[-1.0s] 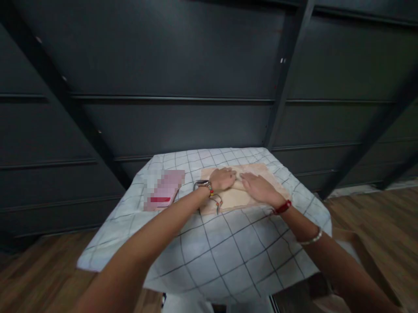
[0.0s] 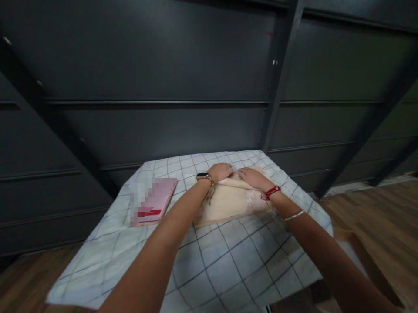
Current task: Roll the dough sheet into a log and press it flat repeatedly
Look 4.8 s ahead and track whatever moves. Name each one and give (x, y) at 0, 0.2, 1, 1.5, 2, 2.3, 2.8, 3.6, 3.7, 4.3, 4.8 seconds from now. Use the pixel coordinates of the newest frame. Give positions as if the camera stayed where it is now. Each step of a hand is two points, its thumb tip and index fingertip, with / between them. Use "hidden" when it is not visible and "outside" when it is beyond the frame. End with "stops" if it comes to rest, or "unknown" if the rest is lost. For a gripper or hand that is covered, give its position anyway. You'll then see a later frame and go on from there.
wooden rolling pin: (234, 183) (233, 188) (233, 186) (232, 178) (239, 190) (232, 193) (231, 179) (230, 187) (230, 189) (233, 176) (233, 173)
left hand: (231, 170)/(232, 171) (229, 178)/(231, 179) (230, 174)/(231, 171) (230, 163)/(231, 161) (234, 190)/(236, 185) (223, 194)/(225, 187) (226, 175)/(229, 172) (226, 195)/(229, 183) (226, 197)/(229, 185) (231, 172)/(230, 170) (230, 164)/(230, 167)
right hand: (239, 174)/(237, 175) (237, 182)/(234, 182) (240, 182)/(242, 183) (242, 170)/(242, 174) (246, 195)/(246, 187) (243, 198)/(239, 189) (234, 184)/(231, 175) (239, 195)/(234, 186) (239, 199)/(233, 188) (237, 173)/(237, 174) (238, 169)/(237, 170)

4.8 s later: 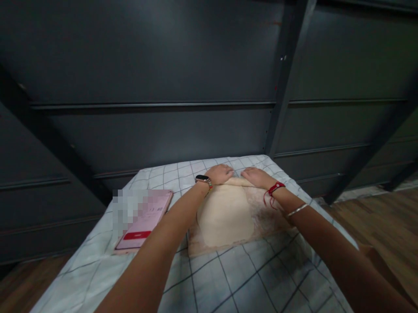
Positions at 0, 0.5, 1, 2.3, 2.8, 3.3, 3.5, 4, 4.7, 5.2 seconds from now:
wooden rolling pin: (237, 182) (235, 192) (235, 188) (237, 194) (237, 184) (239, 178) (238, 181) (238, 193) (244, 179) (241, 183)
left hand: (233, 172)/(233, 175) (233, 199)/(234, 185) (236, 195)/(234, 179) (233, 209)/(233, 188) (236, 186)/(234, 176) (235, 170)/(231, 175) (235, 176)/(233, 176) (234, 205)/(234, 189) (241, 174)/(239, 173) (239, 187)/(237, 180)
right hand: (243, 177)/(242, 178) (241, 197)/(239, 189) (239, 190)/(238, 182) (243, 201)/(240, 188) (242, 184)/(242, 177) unknown

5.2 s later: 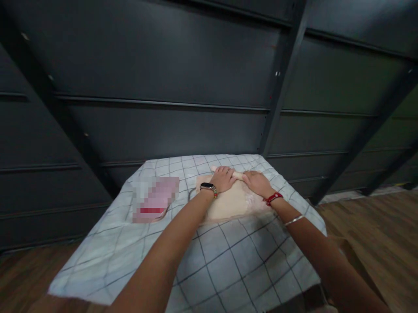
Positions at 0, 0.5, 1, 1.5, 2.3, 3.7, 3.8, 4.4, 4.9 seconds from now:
wooden rolling pin: (237, 176) (234, 184) (239, 175) (238, 175) (224, 197) (211, 186) (213, 187) (217, 194) (209, 186)
left hand: (236, 178)/(234, 173) (229, 184)/(229, 175) (235, 167)/(233, 166) (235, 168)/(232, 171) (208, 207)/(213, 197) (203, 182)/(201, 185) (206, 185)/(203, 188) (217, 206)/(211, 192) (205, 183)/(197, 186)
right hand: (243, 179)/(243, 178) (243, 194)/(238, 184) (244, 173)/(243, 174) (243, 173)/(243, 176) (231, 195)/(227, 191) (210, 178)/(210, 181) (212, 179)/(211, 182) (220, 189)/(217, 187) (204, 177)/(204, 179)

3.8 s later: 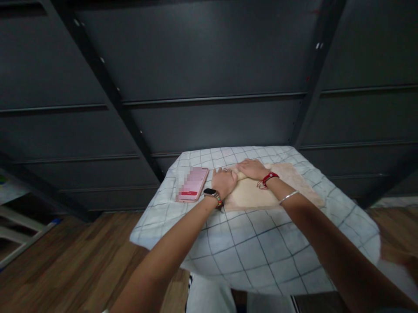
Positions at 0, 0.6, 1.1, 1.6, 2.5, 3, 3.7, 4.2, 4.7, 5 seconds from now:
wooden rolling pin: (240, 177) (244, 183) (236, 175) (230, 173) (246, 181) (235, 175) (233, 172) (240, 174) (234, 171) (233, 169)
left hand: (234, 174)/(231, 176) (244, 194)/(238, 180) (232, 172)/(225, 174) (223, 170)/(220, 172) (248, 192)/(240, 178) (235, 176)/(227, 176) (235, 177)/(229, 175) (239, 178)/(232, 172) (228, 171)/(226, 174) (227, 170)/(224, 173)
right hand: (238, 168)/(238, 172) (247, 179)/(244, 176) (232, 166)/(231, 168) (220, 161)/(220, 157) (247, 173)/(243, 171) (228, 166)/(226, 168) (221, 161)/(219, 160) (241, 166)/(239, 165) (229, 160)/(227, 161) (229, 160)/(227, 160)

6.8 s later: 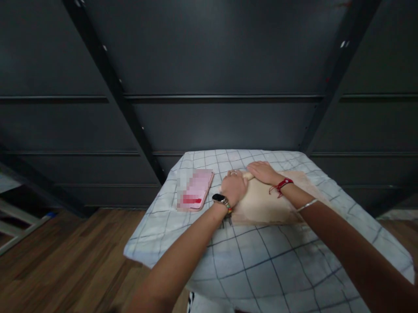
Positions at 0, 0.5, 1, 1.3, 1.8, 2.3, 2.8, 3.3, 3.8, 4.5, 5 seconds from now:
wooden rolling pin: (247, 177) (244, 172) (251, 181) (253, 177) (254, 172) (254, 181) (253, 173) (255, 172) (258, 183) (258, 173) (261, 174)
right hand: (249, 169)/(248, 172) (243, 167)/(242, 168) (262, 184)/(261, 178) (265, 180)/(264, 177) (263, 167)/(263, 170) (267, 189)/(264, 180) (262, 168)/(262, 169) (263, 166)/(262, 170) (273, 194)/(269, 183) (264, 168)/(263, 170) unknown

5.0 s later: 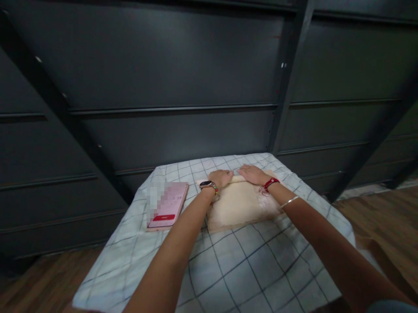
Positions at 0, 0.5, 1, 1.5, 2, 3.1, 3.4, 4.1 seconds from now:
wooden rolling pin: (235, 179) (237, 196) (235, 189) (233, 201) (228, 213) (232, 212) (233, 207) (225, 219)
left hand: (233, 172)/(229, 178) (232, 194)/(235, 192) (230, 182)/(229, 184) (229, 188)/(230, 189) (225, 204)/(231, 196) (229, 201)/(233, 198) (230, 200)/(233, 195) (224, 205)/(231, 200)

